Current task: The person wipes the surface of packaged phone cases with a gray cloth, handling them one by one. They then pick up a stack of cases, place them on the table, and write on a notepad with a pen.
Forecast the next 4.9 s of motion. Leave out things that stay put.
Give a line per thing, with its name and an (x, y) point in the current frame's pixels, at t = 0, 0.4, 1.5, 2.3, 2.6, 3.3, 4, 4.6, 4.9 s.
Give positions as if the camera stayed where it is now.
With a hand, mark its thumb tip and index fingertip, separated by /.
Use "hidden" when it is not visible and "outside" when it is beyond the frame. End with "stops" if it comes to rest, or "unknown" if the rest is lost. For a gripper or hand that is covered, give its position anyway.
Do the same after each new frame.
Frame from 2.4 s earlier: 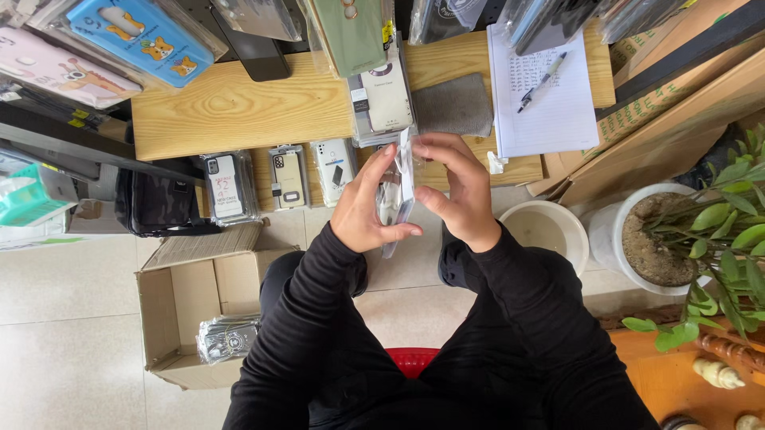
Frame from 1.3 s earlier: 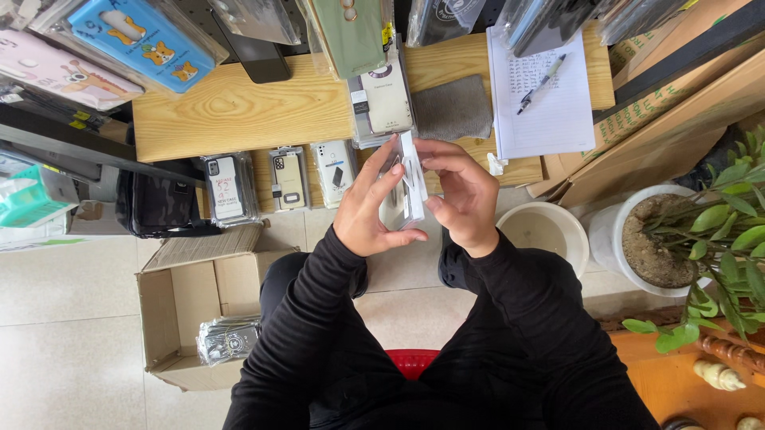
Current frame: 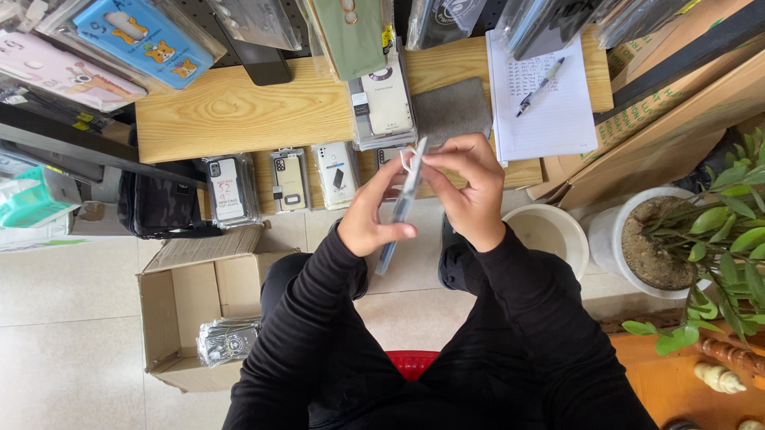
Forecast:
packaged cream phone case with dark trim, white IRIS back: (403, 205) (392, 213) (391, 225) (380, 210) (361, 213) (365, 312) (370, 334) (328, 297) (314, 306)
gray cloth: (452, 110) (452, 110) (452, 110) (452, 110) (452, 110) (476, 187) (342, 349) (329, 401) (394, 336)
left hand: (418, 245)/(407, 157) (390, 207)/(404, 152) (405, 198)/(412, 161) (357, 171)/(400, 156) (320, 167)/(385, 160) (342, 283)/(394, 269) (343, 281)/(367, 272) (273, 277)/(332, 244) (293, 327)/(281, 251)
right hand: (425, 169)/(425, 163) (412, 173)/(412, 172) (417, 177)/(432, 192) (460, 142)/(464, 144) (449, 132)/(453, 148) (496, 172)/(508, 168) (382, 328)/(332, 311) (339, 424)/(315, 389) (431, 325)/(417, 302)

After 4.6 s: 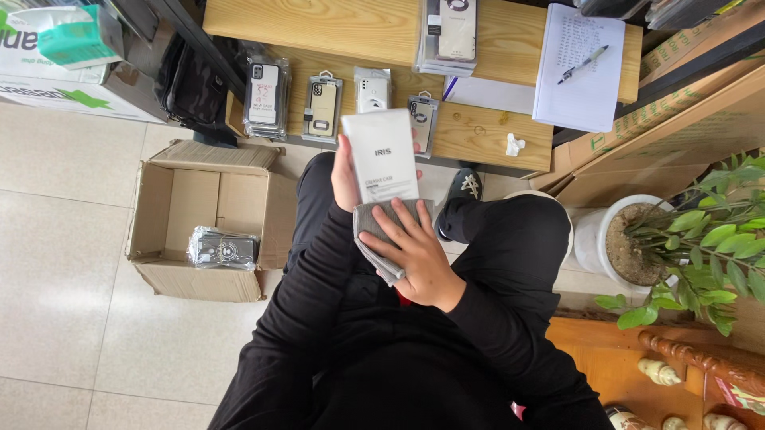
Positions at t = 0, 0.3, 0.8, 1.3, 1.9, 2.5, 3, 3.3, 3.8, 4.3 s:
packaged cream phone case with dark trim, white IRIS back: (382, 173) (377, 168) (433, 199) (408, 181) (398, 137) (435, 87) (449, 34) stops
gray cloth: (388, 233) (431, 224) (455, 181) (439, 175) (419, 210) (483, 185) (475, 180) (479, 167) (490, 63) (483, 58)
left hand: (342, 138)/(399, 126) (361, 174)/(356, 115) (439, 257)/(425, 163) (409, 224)/(386, 137) (412, 150)/(360, 109) (423, 94)/(406, 71) (435, 25)/(416, 6) (434, 24)/(417, 10) (441, 32)/(415, 6) (441, 32)/(420, 1)
right hand: (374, 278)/(360, 242) (460, 229)/(446, 215) (459, 198)/(418, 197) (428, 185)/(419, 177) (430, 198)/(424, 198) (502, 182)/(488, 184) (498, 190)/(482, 183) (503, 174)/(483, 172) (498, 60)/(490, 78) (486, 51)/(480, 63)

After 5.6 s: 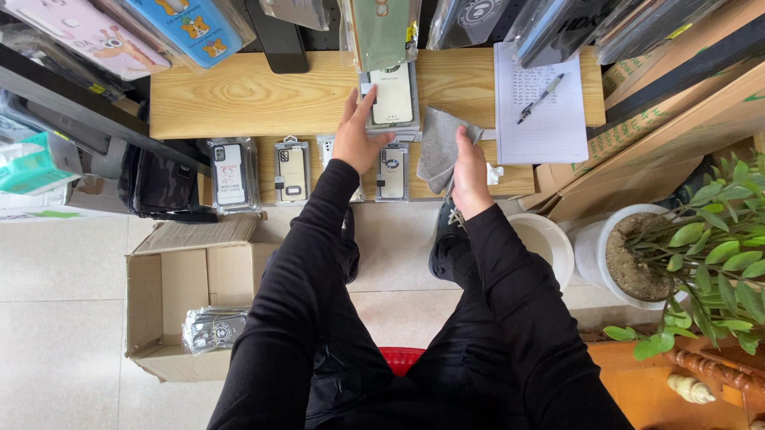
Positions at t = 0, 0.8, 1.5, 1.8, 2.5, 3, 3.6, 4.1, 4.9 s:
gray cloth: (443, 146) (406, 174) (413, 195) (489, 187) (491, 206) (567, 253) (467, 172) (442, 174) (373, 215)
packaged clear phone case with blue trim and ring: (392, 172) (392, 172) (392, 172) (392, 172) (407, 178) (419, 219) (415, 155) (399, 206) (373, 198)
left hand: (394, 141)/(376, 92) (379, 158)/(380, 160) (378, 158)/(381, 169) (413, 198)/(400, 200) (428, 213)/(394, 185) (431, 278)/(393, 228) (433, 222)/(368, 165) (374, 199)/(405, 191) (354, 207)/(363, 178)
right hand: (459, 129)/(456, 142) (451, 175)/(443, 168) (451, 170)/(430, 169) (516, 176)/(518, 180) (522, 195)/(518, 214) (587, 231)/(586, 245) (473, 146)/(464, 150) (456, 173)/(444, 182) (361, 267)/(350, 221)

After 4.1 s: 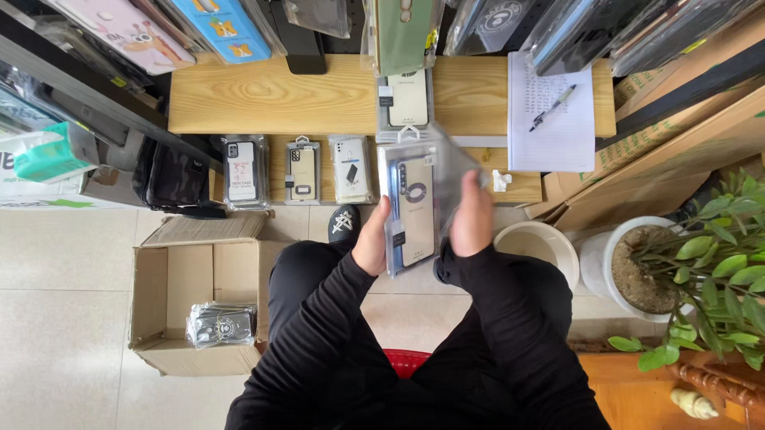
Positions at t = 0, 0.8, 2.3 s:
gray cloth: (454, 177) (388, 213) (398, 212)
packaged clear phone case with blue trim and ring: (411, 207) (387, 197) (396, 214)
left hand: (388, 198)/(418, 192) (369, 205)/(378, 178) (359, 190)/(406, 193)
right hand: (469, 176)/(456, 185) (374, 264)/(365, 218) (378, 264)/(363, 218)

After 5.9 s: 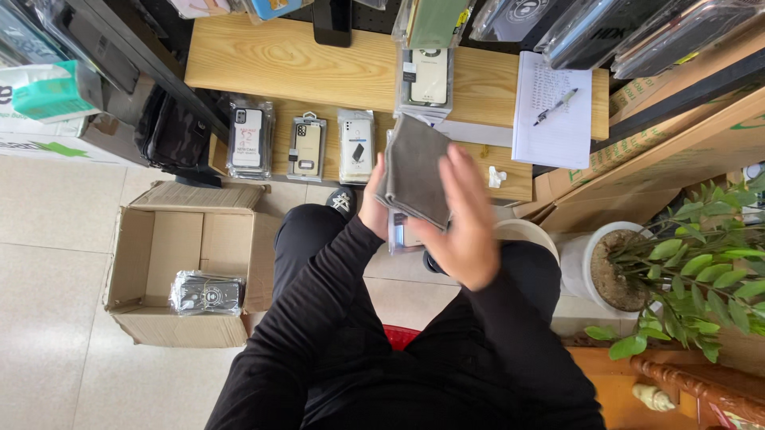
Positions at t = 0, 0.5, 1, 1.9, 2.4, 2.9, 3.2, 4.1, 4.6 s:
gray cloth: (417, 171) (393, 203) (439, 191) (380, 216) (448, 194) (480, 185) (474, 189) (452, 202) (456, 187)
packaged clear phone case with blue trim and ring: (406, 203) (387, 163) (378, 166) (371, 163) (404, 169) (434, 196) (437, 213) (398, 162) (421, 177)
left hand: (381, 158)/(423, 160) (359, 143)/(399, 148) (359, 138)/(390, 133) (334, 131)/(385, 130) (415, 197)/(396, 126) (445, 233)/(443, 169) (442, 245)/(451, 188) (417, 191)/(414, 139) (429, 205)/(432, 151)
right hand: (425, 230)/(449, 180) (364, 243)/(374, 205) (456, 191)/(452, 191) (375, 271)/(354, 229) (464, 199)/(456, 184) (507, 202)/(472, 158) (502, 209)/(458, 168) (455, 220)/(463, 192) (465, 207)/(467, 183)

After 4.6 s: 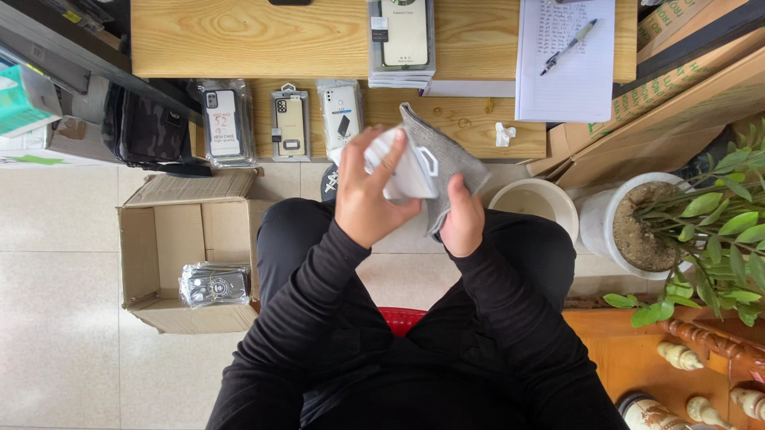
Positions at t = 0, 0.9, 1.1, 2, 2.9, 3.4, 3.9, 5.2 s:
gray cloth: (448, 165) (418, 183) (431, 175) (461, 164) (461, 164) (423, 154) (429, 152) (394, 185)
packaged clear phone case with blue trim and ring: (397, 167) (347, 156) (353, 159) (409, 175) (409, 190) (364, 182) (370, 186) (389, 181)
left hand: (413, 196)/(404, 139) (385, 171)/(366, 125) (395, 174)/(378, 130) (426, 208)/(412, 136) (428, 229)/(430, 157) (416, 194)/(392, 128) (421, 204)/(404, 136) (357, 140)/(405, 149)
right hand: (459, 188)/(461, 159) (401, 196)/(413, 157) (418, 184)/(426, 151) (501, 165)/(464, 139) (480, 170)/(475, 149) (417, 186)/(414, 147) (420, 174)/(419, 136) (369, 232)/(355, 187)

